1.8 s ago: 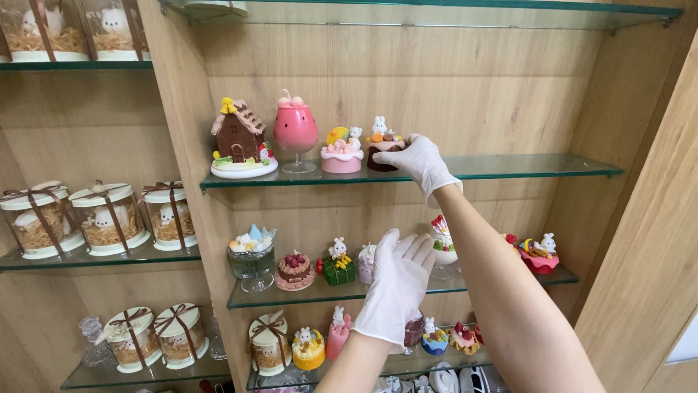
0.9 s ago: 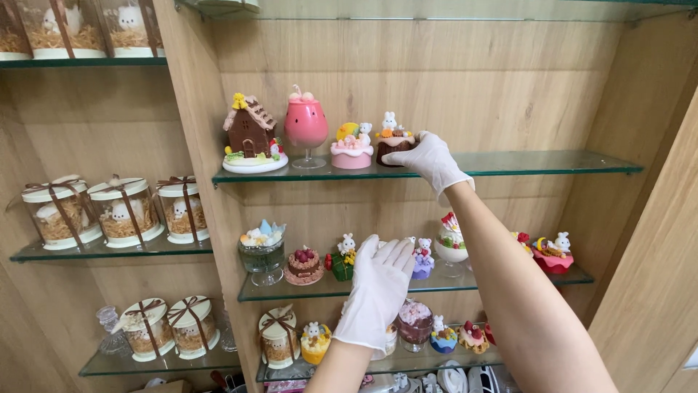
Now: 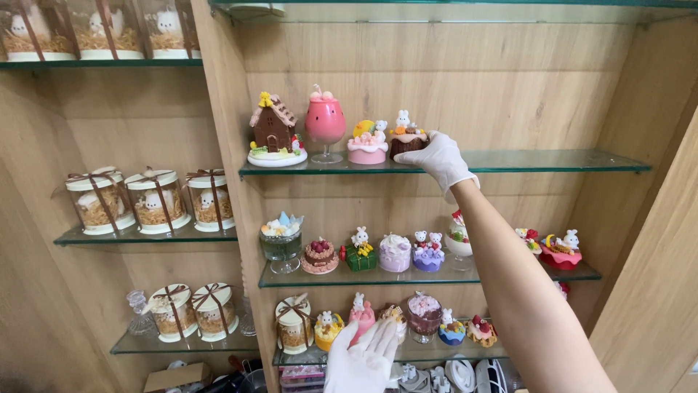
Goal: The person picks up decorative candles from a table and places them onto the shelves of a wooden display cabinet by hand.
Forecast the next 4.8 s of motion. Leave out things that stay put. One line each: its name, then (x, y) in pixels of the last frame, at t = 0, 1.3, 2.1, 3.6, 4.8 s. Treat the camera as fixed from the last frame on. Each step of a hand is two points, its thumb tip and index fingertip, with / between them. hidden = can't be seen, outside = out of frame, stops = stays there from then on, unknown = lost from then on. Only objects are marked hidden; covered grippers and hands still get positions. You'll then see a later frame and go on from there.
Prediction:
left hand: (355, 323)/(385, 320) outside outside outside outside
right hand: (399, 159)/(418, 146) outside outside outside outside

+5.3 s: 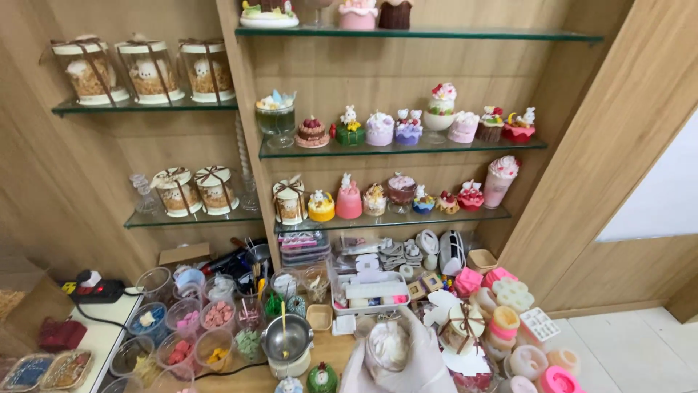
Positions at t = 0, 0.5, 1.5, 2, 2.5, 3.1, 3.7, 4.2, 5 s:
lavender candle with whipped cream top: (387, 345) (462, 249) (446, 201) (464, 80) (427, 43) (418, 34) (413, 41) stops
left hand: (363, 329)/(383, 321) (431, 236)/(462, 233) (413, 177)/(447, 183) (430, 118)/(460, 122) (446, 82)/(471, 81) (419, 78)/(406, 72) (506, 52)/(534, 22) (397, 80)/(388, 41) (374, 76)/(376, 51)
right hand: (370, 357)/(401, 301) (489, 292)/(479, 215) (450, 228)/(459, 170) (461, 95)/(471, 62) (428, 49)/(434, 35) (419, 41)/(425, 31) (415, 45)/(423, 37) stops

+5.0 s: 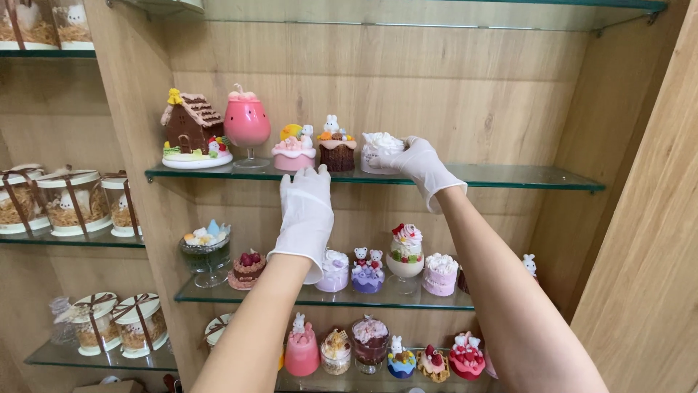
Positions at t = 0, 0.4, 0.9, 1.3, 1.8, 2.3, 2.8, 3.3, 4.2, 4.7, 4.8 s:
left hand: (319, 196)/(322, 166) (319, 197)/(323, 166) (319, 202)/(323, 167) (322, 223)/(319, 176) outside outside outside outside outside outside outside
right hand: (373, 162)/(394, 146) (375, 164)/(396, 146) (373, 166)/(396, 149) (374, 165)/(397, 149) (424, 147)/(433, 132) outside outside outside outside outside outside

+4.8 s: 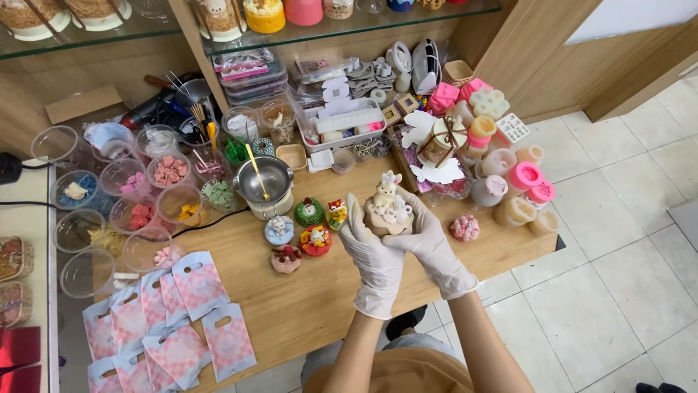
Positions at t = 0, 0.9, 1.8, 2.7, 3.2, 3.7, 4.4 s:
beige bunny candle: (387, 209) (366, 273) stops
pink frosted cake candle: (465, 227) (465, 227) (465, 227) (458, 225) (465, 207) (442, 153) (463, 84)
left hand: (402, 223)/(351, 201) (361, 305)/(328, 271) (350, 302)/(317, 274) (357, 300)/(323, 285) (377, 261)/(359, 245) (408, 149)/(435, 140) (416, 73)/(460, 61)
right hand: (384, 242)/(392, 188) (358, 285)/(378, 249) (397, 279)/(415, 251) (452, 241)/(461, 207) (454, 223)/(466, 180) (435, 180)/(465, 108) (448, 116)/(495, 39)

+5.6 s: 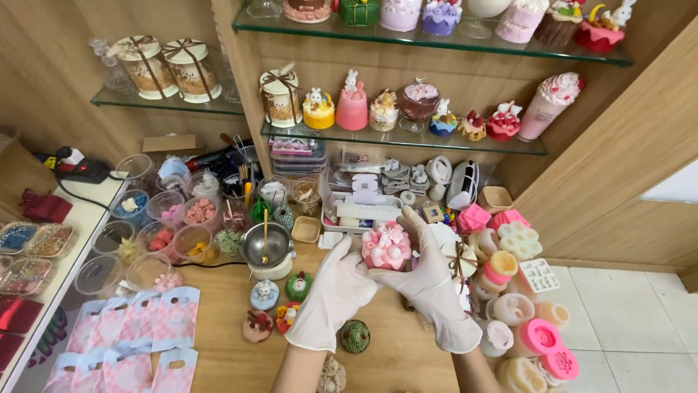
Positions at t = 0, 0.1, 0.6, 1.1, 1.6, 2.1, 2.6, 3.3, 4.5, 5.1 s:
pink frosted cake candle: (386, 247) (387, 241) (493, 140) outside outside outside outside outside outside hidden
left hand: (355, 246)/(380, 243) (372, 250)/(383, 239) (432, 137)/(470, 143) outside outside outside outside (470, 19)/(488, 22) (282, 149)/(298, 137) (235, 299)/(240, 287)
right hand: (371, 274)/(407, 209) (377, 269)/(410, 206) (479, 168)/(508, 111) (549, 3)/outside outside outside outside outside (454, 127)/(453, 113) (334, 285)/(335, 275)

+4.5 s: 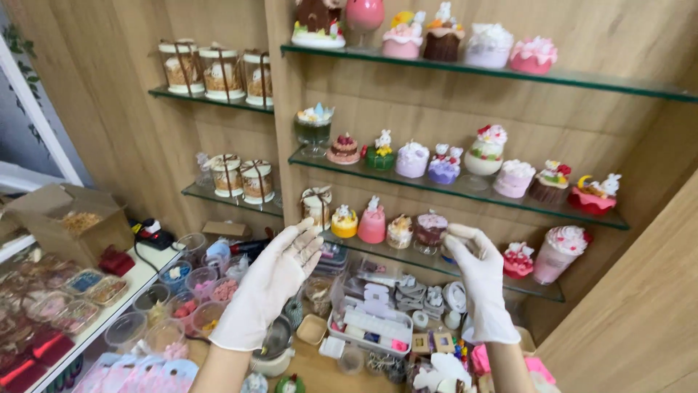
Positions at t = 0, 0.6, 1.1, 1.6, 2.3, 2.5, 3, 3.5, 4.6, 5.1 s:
blue candle with white bunny: (255, 384) (255, 384) (255, 384) (255, 384) (260, 369) (259, 370) (248, 373) (213, 362) (557, 275) (639, 102)
left hand: (293, 232)/(310, 224) (231, 363)/(240, 353) outside/(251, 379) outside (257, 387)/(254, 348) (264, 386)/(257, 353) (253, 387)/(247, 356) (224, 378)/(212, 346) (567, 313)/(512, 240) (624, 172)/(558, 129)
right hand: (450, 240)/(451, 227) (320, 373)/(325, 363) outside outside outside outside outside outside (539, 296)/(570, 249) (614, 126)/(659, 82)

